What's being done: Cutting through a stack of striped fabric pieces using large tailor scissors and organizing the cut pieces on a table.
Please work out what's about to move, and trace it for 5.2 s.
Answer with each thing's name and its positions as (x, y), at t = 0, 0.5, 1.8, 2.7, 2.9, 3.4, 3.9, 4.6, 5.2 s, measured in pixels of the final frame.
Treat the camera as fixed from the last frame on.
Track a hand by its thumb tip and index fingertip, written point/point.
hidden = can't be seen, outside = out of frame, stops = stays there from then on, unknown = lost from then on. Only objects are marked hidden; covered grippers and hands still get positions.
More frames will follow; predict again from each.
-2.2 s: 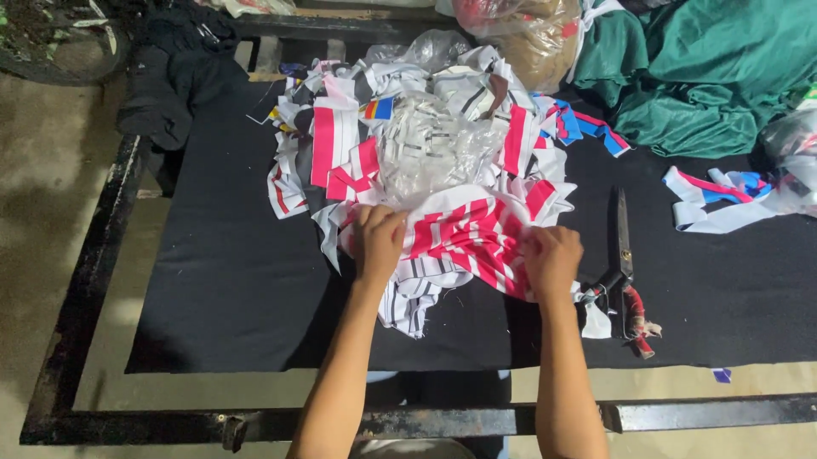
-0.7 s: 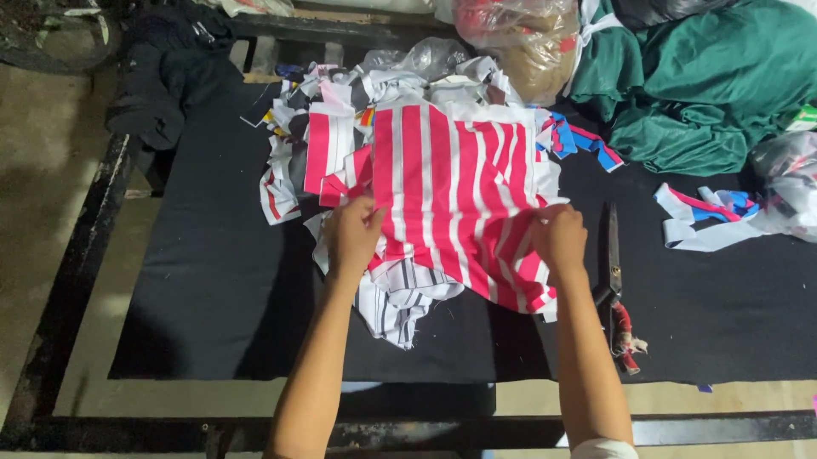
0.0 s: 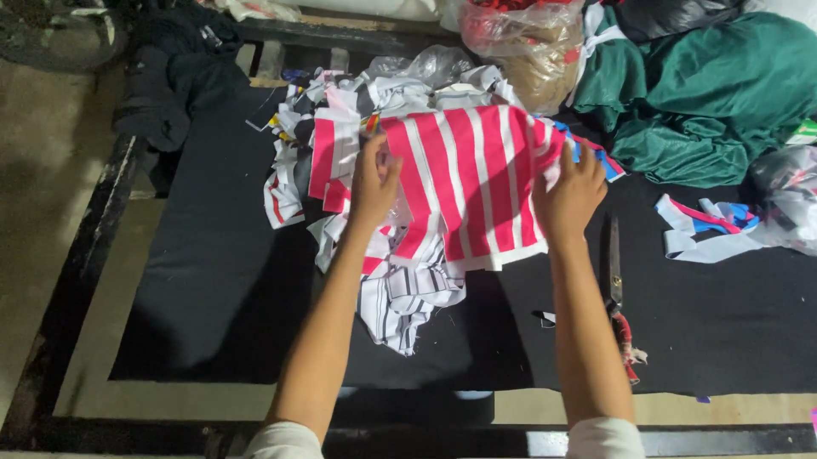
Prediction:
pink and white striped fabric: (466, 185) (477, 196) (465, 203) (465, 202) (464, 199) (462, 204) stops
large tailor scissors: (615, 298) (615, 298) (592, 279) (584, 283) (571, 281) (573, 282) (491, 341) (461, 358) (451, 331)
left hand: (405, 161)/(387, 137) (428, 217)/(419, 218) (390, 224)/(385, 212) (424, 247)/(412, 244) (423, 244)/(415, 241) (429, 241)/(418, 261) (411, 233)/(405, 255) (408, 232)/(417, 243) (413, 241)/(421, 237)
right hand: (540, 176)/(565, 144) (513, 255)/(514, 250) (582, 299)/(594, 292) (578, 298)/(570, 308) (569, 286)/(554, 292) (574, 287)/(568, 301) (526, 381)/(487, 390) (473, 415)/(454, 410) (452, 374)/(443, 378)

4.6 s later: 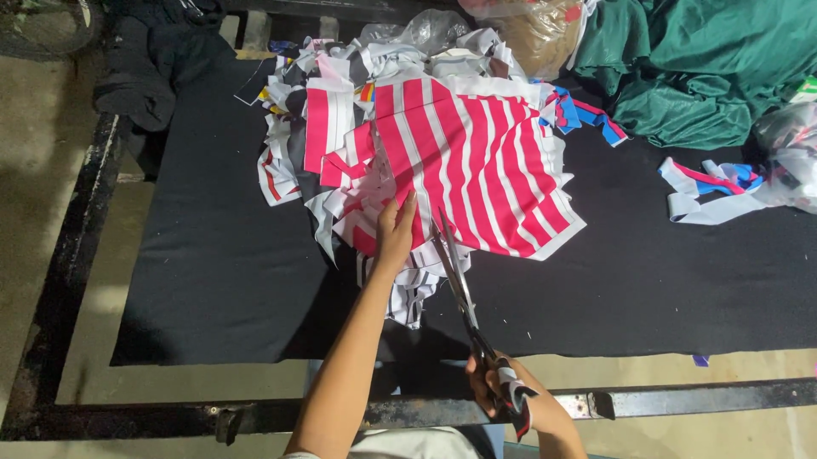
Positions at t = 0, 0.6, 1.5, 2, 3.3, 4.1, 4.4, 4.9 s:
large tailor scissors: (471, 321) (460, 295) (452, 279) (451, 280) (451, 282) (450, 282) (449, 282) (453, 287)
left hand: (411, 197)/(420, 209) (416, 206)/(424, 203) (409, 205)/(410, 202) (408, 205)/(407, 204) (409, 205)/(407, 205) stops
right hand: (486, 376)/(466, 373) (462, 338)/(453, 343) (454, 314)/(456, 328) (449, 319)/(457, 331) (451, 325)/(455, 328) (446, 324)/(453, 331) (444, 315)/(456, 334) (451, 329)/(459, 332)

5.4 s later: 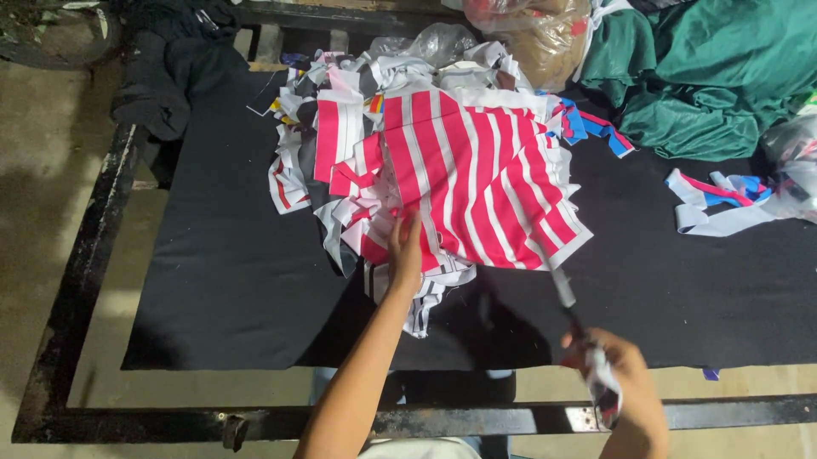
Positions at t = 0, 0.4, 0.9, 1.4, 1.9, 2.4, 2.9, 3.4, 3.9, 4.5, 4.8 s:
pink and white striped fabric: (477, 180) (476, 181) (473, 181) (470, 171) (468, 194) (499, 116) (460, 134) (469, 152) (462, 165) (468, 171) (473, 172)
large tailor scissors: (568, 303) (626, 250) (620, 239) (629, 245) stops
left hand: (417, 215)/(399, 213) (415, 217)/(394, 194) (409, 216)/(389, 194) (407, 209)/(396, 191) (435, 289)/(437, 271) (425, 81)/(425, 90) (425, 204)/(423, 188) (429, 218)/(426, 205) (436, 219)/(430, 220) (422, 224)/(411, 206) (423, 221)/(403, 207)
right hand: (573, 352)/(564, 347) (613, 273)/(627, 279) (591, 253)/(612, 241) (537, 229)/(542, 229) (528, 290)/(528, 273) (598, 76)/(608, 78) (539, 209)/(551, 195) (535, 217)/(585, 191) (539, 221)/(559, 221) (569, 224)/(577, 224) (571, 226)/(594, 215)

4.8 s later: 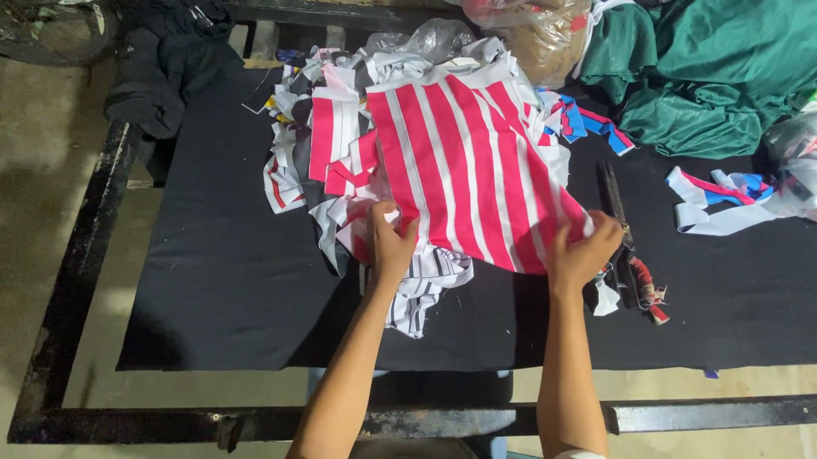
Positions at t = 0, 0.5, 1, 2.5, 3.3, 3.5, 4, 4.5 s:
large tailor scissors: (625, 242) (625, 242) (627, 244) (612, 248) (626, 226) (598, 226) (505, 294) (480, 351)
left hand: (417, 222)/(397, 208) (422, 230)/(399, 208) (426, 225)/(408, 217) (430, 219)/(423, 213) (426, 220)/(425, 238) (428, 219)/(426, 239) (421, 217)/(417, 240) (420, 214)/(415, 238)
right hand: (567, 226)/(591, 216) (469, 241)/(496, 217) (608, 251)/(623, 254) (605, 275)/(615, 271) (585, 243)/(590, 237) (613, 240)/(589, 235) (558, 350)/(497, 308) (519, 423)/(471, 368)

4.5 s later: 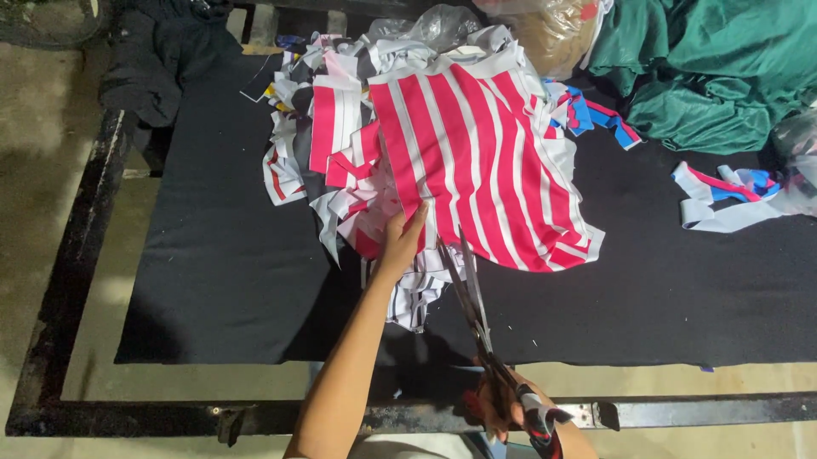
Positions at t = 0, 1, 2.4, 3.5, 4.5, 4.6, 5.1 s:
large tailor scissors: (483, 344) (456, 296) (453, 281) (450, 280) (452, 273) stops
left hand: (424, 205)/(419, 230) (411, 205)/(409, 196) (411, 209)/(410, 203) stops
right hand: (521, 416)/(473, 361) (460, 350)/(460, 349) (452, 321)/(440, 306) (452, 325)/(440, 308) (451, 312)/(441, 306) (450, 311)/(442, 304) (451, 309)/(441, 312)

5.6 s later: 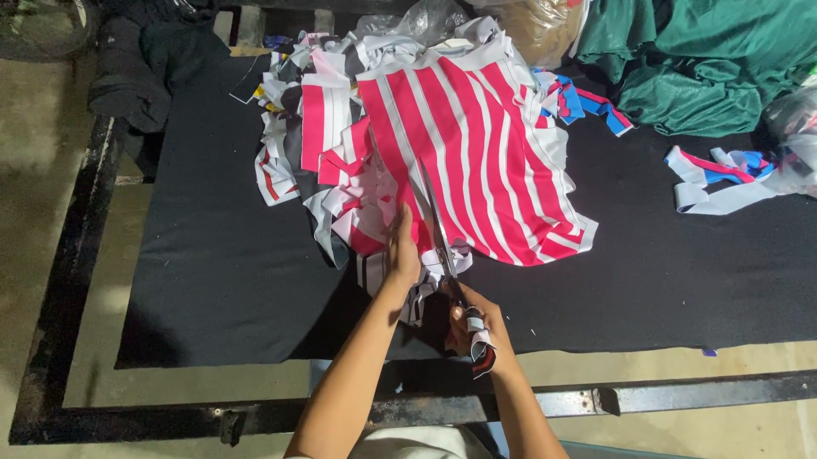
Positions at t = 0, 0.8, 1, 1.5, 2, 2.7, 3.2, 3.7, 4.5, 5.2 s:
pink and white striped fabric: (466, 157) (467, 157) (467, 157) (468, 157) (462, 156) (468, 160) (467, 158) (459, 172) outside (465, 143)
large tailor scissors: (447, 265) (445, 268) (444, 268) (445, 271) (560, 316) (649, 220) stops
left hand: (408, 208)/(404, 200) (406, 210)/(405, 203) (407, 208)/(405, 201) (406, 211)/(403, 201) (408, 199)/(399, 195) (393, 197)/(393, 191) (398, 200)/(389, 183) (414, 211)/(413, 209) (425, 76)/(435, 26) (416, 206)/(418, 201)
right hand: (449, 310)/(437, 293) (450, 310)/(440, 290) (450, 310)/(439, 294) (450, 311)/(437, 293) (567, 373)/(564, 328) (633, 249)/(653, 241) (558, 229)/(573, 209) (532, 242)/(532, 241) (673, 60)/(661, 62) (556, 204)/(562, 200)

